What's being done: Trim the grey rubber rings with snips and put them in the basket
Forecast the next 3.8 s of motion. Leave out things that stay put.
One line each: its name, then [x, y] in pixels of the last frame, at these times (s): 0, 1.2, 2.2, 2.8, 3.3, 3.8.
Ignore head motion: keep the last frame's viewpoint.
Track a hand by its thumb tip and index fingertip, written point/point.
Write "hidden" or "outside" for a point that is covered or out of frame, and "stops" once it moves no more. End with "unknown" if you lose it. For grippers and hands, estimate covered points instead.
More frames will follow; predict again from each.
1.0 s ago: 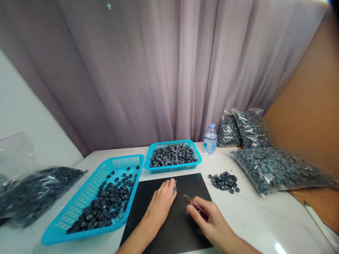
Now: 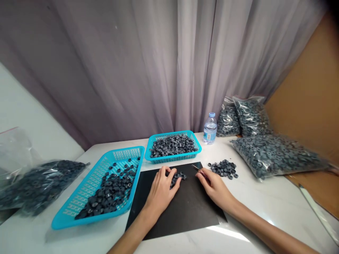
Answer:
pink-handled snips: [201, 173] [196, 172] [196, 171] [194, 168] [191, 169] [193, 175]
left hand: [177, 177]/[176, 172] [173, 172]/[174, 175] [178, 177]/[174, 164] [179, 182]/[181, 171] [180, 181]/[176, 169] [180, 185]/[178, 172]
right hand: [198, 172]/[200, 180] [193, 174]/[193, 181] [194, 176]/[194, 181] [195, 176]/[195, 180] [199, 178]/[194, 168] [202, 182]/[197, 174]

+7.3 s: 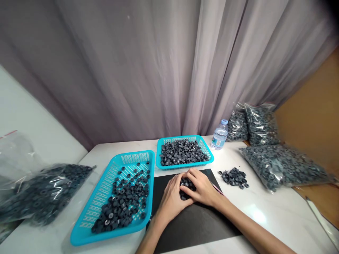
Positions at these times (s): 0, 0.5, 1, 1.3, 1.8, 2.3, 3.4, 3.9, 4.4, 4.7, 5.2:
handful of grey rubber rings: [186, 188] [188, 187] [189, 185] [189, 185] [190, 184] [189, 183] [197, 185] [197, 187] stops
handful of grey rubber rings: [190, 184] [192, 180] [191, 181] [191, 181] [192, 181] [190, 179] [200, 181] [200, 185] stops
left hand: [191, 197]/[187, 174] [197, 199]/[189, 174] [194, 189]/[191, 174] [195, 190]/[190, 174] [196, 194]/[193, 175] [196, 193]/[192, 172] [201, 194]/[194, 170] [192, 180]/[192, 174] [190, 176]/[190, 170] [193, 179]/[190, 171] [186, 173]/[188, 168]
right hand: [182, 186]/[183, 180] [187, 178]/[188, 175] [193, 172]/[190, 174] [193, 169]/[193, 177] [195, 168]/[192, 170] [191, 168]/[190, 173] [201, 170]/[199, 171] [209, 183]/[207, 182] [212, 186]/[210, 182] [209, 190]/[209, 187] [211, 195]/[207, 192]

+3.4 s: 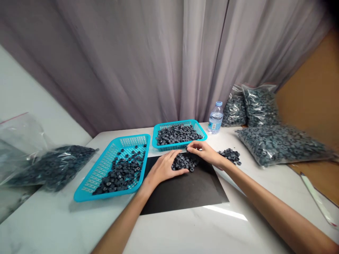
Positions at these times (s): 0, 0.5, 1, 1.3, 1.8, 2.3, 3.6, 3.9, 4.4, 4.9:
grey rubber ring: hidden hidden hidden hidden hidden hidden [185, 171] [189, 172] [197, 184] [197, 184]
left hand: [188, 171]/[184, 152] [179, 158]/[181, 155] [177, 155]/[180, 151] [181, 157]/[180, 152] [174, 152]/[179, 150] [170, 152]/[173, 150] [186, 174]/[186, 170] [189, 176]/[188, 174] [187, 177]/[187, 175] [185, 178]/[187, 177]
right hand: [188, 149]/[188, 151] [195, 160]/[195, 161] [198, 163]/[198, 161] [195, 167]/[196, 165] [196, 171]/[194, 169] [194, 172]/[190, 170] [191, 179]/[193, 183] [192, 174]/[189, 171] [195, 169]/[194, 168] [194, 177]/[188, 173]

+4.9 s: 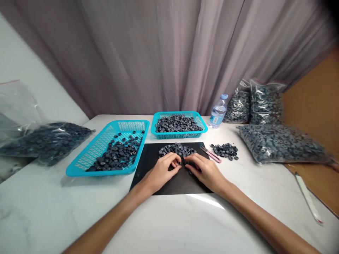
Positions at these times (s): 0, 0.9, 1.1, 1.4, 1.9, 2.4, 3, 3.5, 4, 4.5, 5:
grey rubber ring: [191, 172] [191, 172] [191, 172] [190, 173] [191, 163] [191, 162] [191, 160] [190, 158] [189, 160] stops
left hand: [180, 165]/[182, 165] [179, 164]/[184, 164] [180, 163]/[184, 164] [192, 177]/[194, 168] [189, 167]/[192, 162] [190, 168]/[194, 159] [190, 160]/[196, 166] [188, 156]/[195, 165] [188, 157]/[194, 163] [189, 159]/[196, 167] [189, 158]/[196, 168]
right hand: [188, 165]/[183, 161] [187, 165]/[183, 166] [198, 155]/[195, 160] [205, 146]/[206, 156] [194, 158]/[191, 161] [196, 160]/[192, 162] [197, 159]/[193, 160] [195, 160]/[190, 157] [194, 159]/[189, 157] [194, 164]/[189, 161] [195, 164]/[192, 163]

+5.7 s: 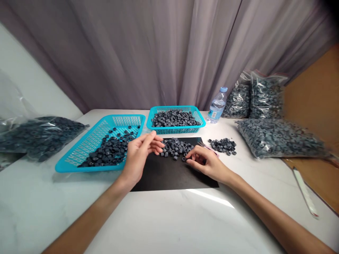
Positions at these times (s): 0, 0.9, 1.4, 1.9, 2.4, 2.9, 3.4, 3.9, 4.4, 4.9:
grey rubber ring: [184, 159] [184, 159] [181, 157] [184, 159] [184, 158] [221, 140] [226, 141] hidden hidden hidden
grey rubber ring: hidden hidden hidden hidden hidden [174, 157] [173, 157] [179, 157] [184, 156] [187, 156]
left hand: [158, 133]/[163, 141] [158, 137]/[159, 138] [181, 159]/[181, 153] [184, 164]/[187, 158] [185, 164]/[186, 159] [174, 161]/[172, 160] [172, 159]/[172, 158] [180, 159]/[177, 159] [183, 156]/[185, 157] [186, 159]/[189, 155]
right hand: [188, 161]/[187, 160] [186, 162]/[183, 159] [184, 157]/[183, 160] [187, 156]/[187, 165] [188, 158]/[189, 168] [223, 139]/[227, 145] [226, 141]/[234, 145] [221, 133]/[228, 138] [188, 164]/[187, 157] [190, 159]/[189, 155]

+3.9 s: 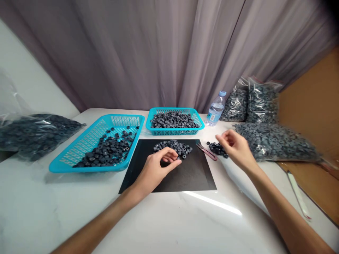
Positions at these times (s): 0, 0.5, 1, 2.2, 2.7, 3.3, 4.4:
grey rubber ring: [179, 158] [184, 158] [187, 158] [188, 165] stops
left hand: [179, 161]/[176, 160] [183, 157]/[184, 158] [186, 161]/[189, 157] [188, 168]/[190, 163] stops
right hand: [220, 135]/[226, 141] [188, 166]/[187, 159] [190, 160]/[188, 157] [190, 166]/[191, 167] [199, 155]/[200, 159] [191, 166]/[193, 169] [196, 164]/[195, 167]

